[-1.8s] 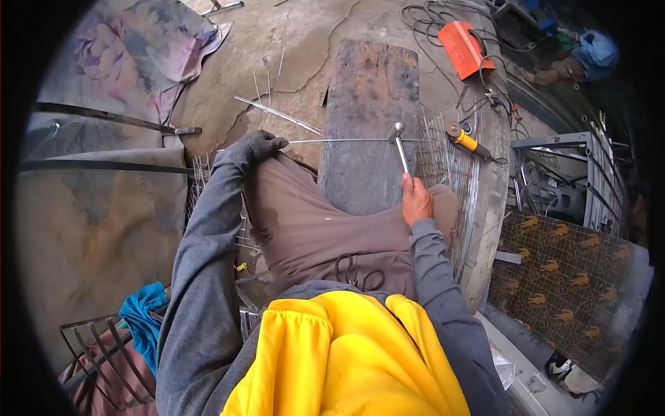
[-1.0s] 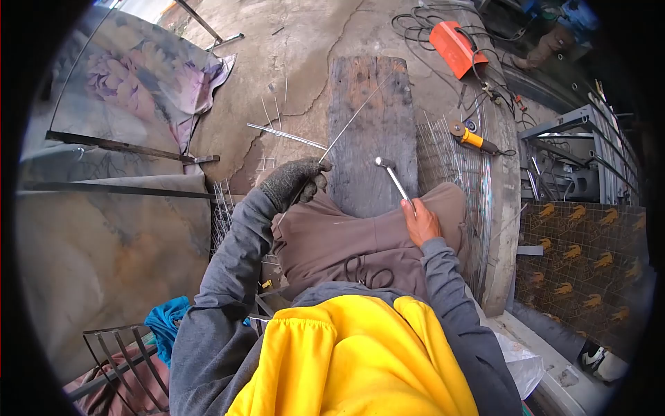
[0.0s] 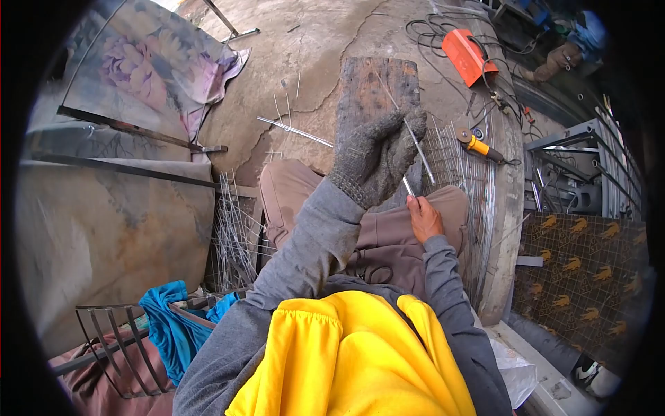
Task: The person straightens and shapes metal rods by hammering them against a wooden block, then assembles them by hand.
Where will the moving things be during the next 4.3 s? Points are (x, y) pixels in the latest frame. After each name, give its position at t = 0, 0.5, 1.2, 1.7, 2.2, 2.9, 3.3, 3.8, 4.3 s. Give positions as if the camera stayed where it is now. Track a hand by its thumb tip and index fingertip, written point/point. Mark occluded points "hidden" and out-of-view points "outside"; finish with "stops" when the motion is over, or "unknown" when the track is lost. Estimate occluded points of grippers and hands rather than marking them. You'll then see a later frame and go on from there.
metal-handled hammer: (406, 185) (407, 187) (402, 177) (381, 161) (383, 156) (378, 153) (384, 152) (383, 157) (369, 148)
thin metal rod: (403, 119) (400, 127) (352, 154) (350, 155) (350, 152) (341, 150) (339, 150) (344, 144) (344, 144)
left hand: (388, 117)/(412, 115) (387, 126)/(407, 127) (311, 161)/(318, 158) (314, 162)/(318, 159) (310, 159)/(315, 157) (280, 159)/(287, 156) (271, 160)/(276, 158) (293, 151)/(294, 152) unknown
right hand: (411, 197)/(414, 207) (411, 197)/(415, 207) (410, 197)/(414, 207) (389, 180)/(393, 188) (388, 177)/(395, 189) (384, 173)/(392, 185) (388, 174)/(395, 187) (389, 176)/(394, 189) (376, 166)/(382, 177)

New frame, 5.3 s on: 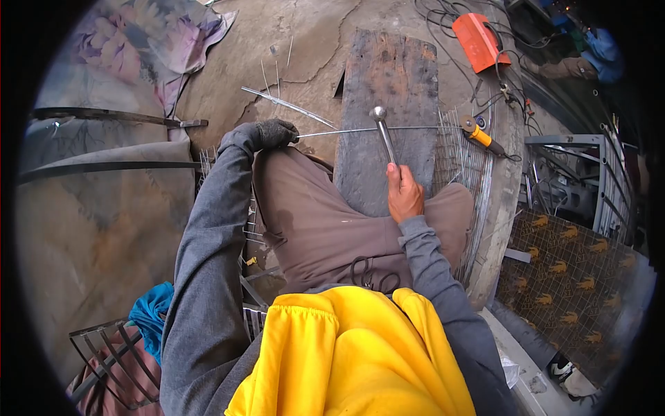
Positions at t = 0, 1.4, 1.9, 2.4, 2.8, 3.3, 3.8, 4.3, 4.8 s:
metal-handled hammer: (387, 140) (392, 136) (396, 140) (399, 143) (408, 141) (397, 143) (401, 147) (405, 145) (414, 142)
thin metal rod: (350, 131) (343, 133) (340, 133) (333, 134) (328, 135) (327, 135) (337, 133) (342, 133) (343, 134)
left hand: (292, 136)/(293, 137) (269, 145)/(269, 146) (259, 144)/(259, 145) unknown
right hand: (391, 166)/(394, 176) (397, 163)/(401, 176) (398, 166)/(403, 179) (401, 166)/(406, 181) (410, 164)/(414, 178) (402, 167)/(406, 181) (406, 170)/(406, 184) (409, 169)/(409, 179) (414, 167)/(415, 183)

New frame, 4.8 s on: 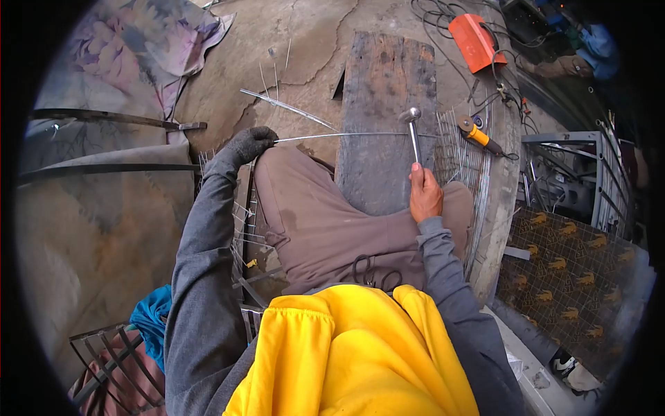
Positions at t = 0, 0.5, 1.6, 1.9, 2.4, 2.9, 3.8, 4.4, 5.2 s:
metal-handled hammer: (415, 141) (403, 145) (396, 141) (402, 141) (393, 143) (389, 147) (398, 168) (418, 129) (410, 127)
left hand: (272, 145)/(273, 142) (281, 140)/(281, 137) (296, 138)/(297, 133) (303, 136)/(306, 131) (313, 135)/(315, 131) (313, 130)/(312, 126) (299, 140)/(303, 135) stops
right hand: (415, 166)/(415, 182) (406, 168)/(408, 185) (399, 165)/(404, 181) (403, 165)/(405, 181) (397, 167)/(401, 184) (397, 170)/(402, 187) (404, 190)/(408, 203) (421, 155)/(415, 170) (410, 152)/(408, 163)

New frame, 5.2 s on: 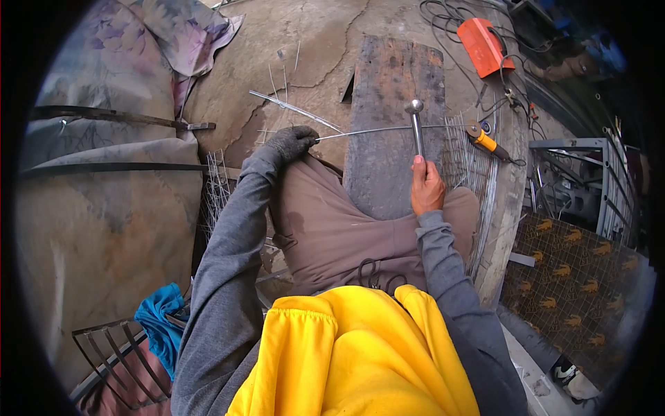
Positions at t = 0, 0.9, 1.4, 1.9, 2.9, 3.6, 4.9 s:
metal-handled hammer: (418, 133) (398, 144) (416, 175) (415, 175) (417, 183) (416, 175) (444, 182)
thin metal rod: (359, 132) (357, 134) (371, 129) (413, 154) (489, 210) (408, 179) (336, 126)
left hand: (313, 142)/(315, 140) (315, 141)/(316, 138) (345, 145)/(352, 143) (397, 181)/(401, 174) (472, 253)/(480, 217) (430, 185)/(426, 163) (307, 118)/(311, 121)
right hand: (418, 158)/(416, 168) (402, 165)/(408, 182) (420, 198)/(421, 209) (420, 197)/(418, 209) (420, 197)/(418, 209) (421, 198)/(420, 210) (443, 204)/(436, 215)

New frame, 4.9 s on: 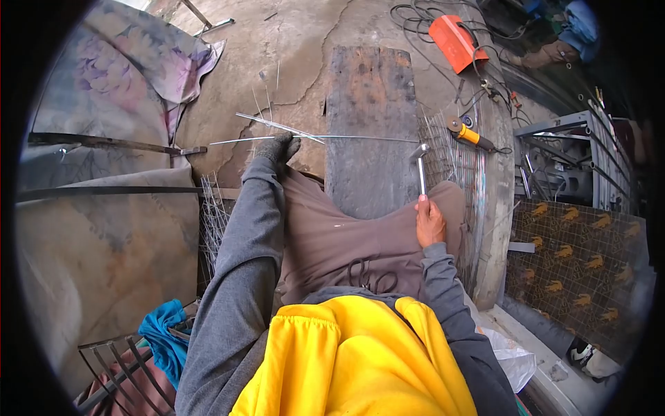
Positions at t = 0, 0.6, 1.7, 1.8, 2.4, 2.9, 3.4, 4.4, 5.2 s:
metal-handled hammer: (422, 175) (408, 149) (397, 156) (400, 169) stops
thin metal rod: (315, 136) (310, 136) (308, 131) (301, 126) (341, 185) (380, 176) (364, 162) (379, 105) (390, 94)
left hand: (287, 131)/(291, 135) (291, 131)/(293, 132) (286, 128)/(288, 127) (280, 127)/(282, 124) (365, 159)/(364, 146) (395, 147)/(396, 128) (383, 139)/(377, 123) (391, 162)/(390, 168) (377, 110)/(400, 109)
right hand: (422, 196)/(418, 209) (411, 171)/(412, 183) (401, 180)/(407, 192) (405, 192)/(412, 203) stops

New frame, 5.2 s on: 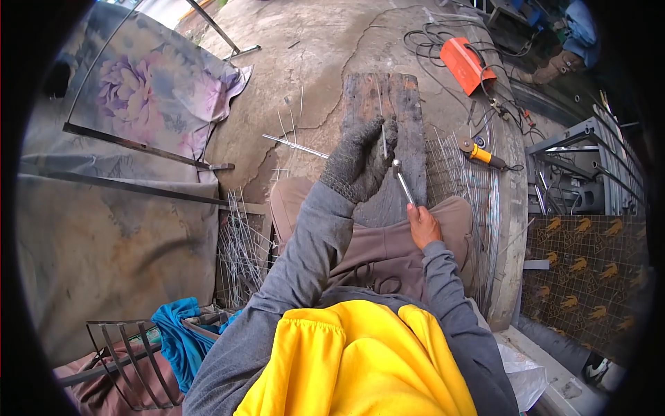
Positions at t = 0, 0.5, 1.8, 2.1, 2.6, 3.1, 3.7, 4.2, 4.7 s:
metal-handled hammer: (404, 186) (404, 186) (392, 170) (377, 173) (377, 168) (379, 167) (368, 168) (369, 168) (367, 175)
thin metal rod: (380, 109) (377, 112) (367, 164) (365, 164) (357, 164) (351, 164) (347, 165) (354, 167) (354, 166)
left hand: (370, 123)/(389, 121) (369, 125)/(384, 120) (330, 174)/(334, 174) (328, 174)/(331, 174) (312, 173)/(314, 173) (296, 175)/(297, 176) (297, 175)/(300, 173) (310, 175)/(314, 172) (310, 175)/(313, 171)
right hand: (409, 206)/(416, 218) (409, 205)/(416, 219) (397, 191)/(404, 205) (383, 191)/(393, 204) (382, 188)/(393, 201) (383, 187)/(393, 200) (374, 187)/(385, 200) (374, 187)/(384, 199) (372, 192)/(383, 205)

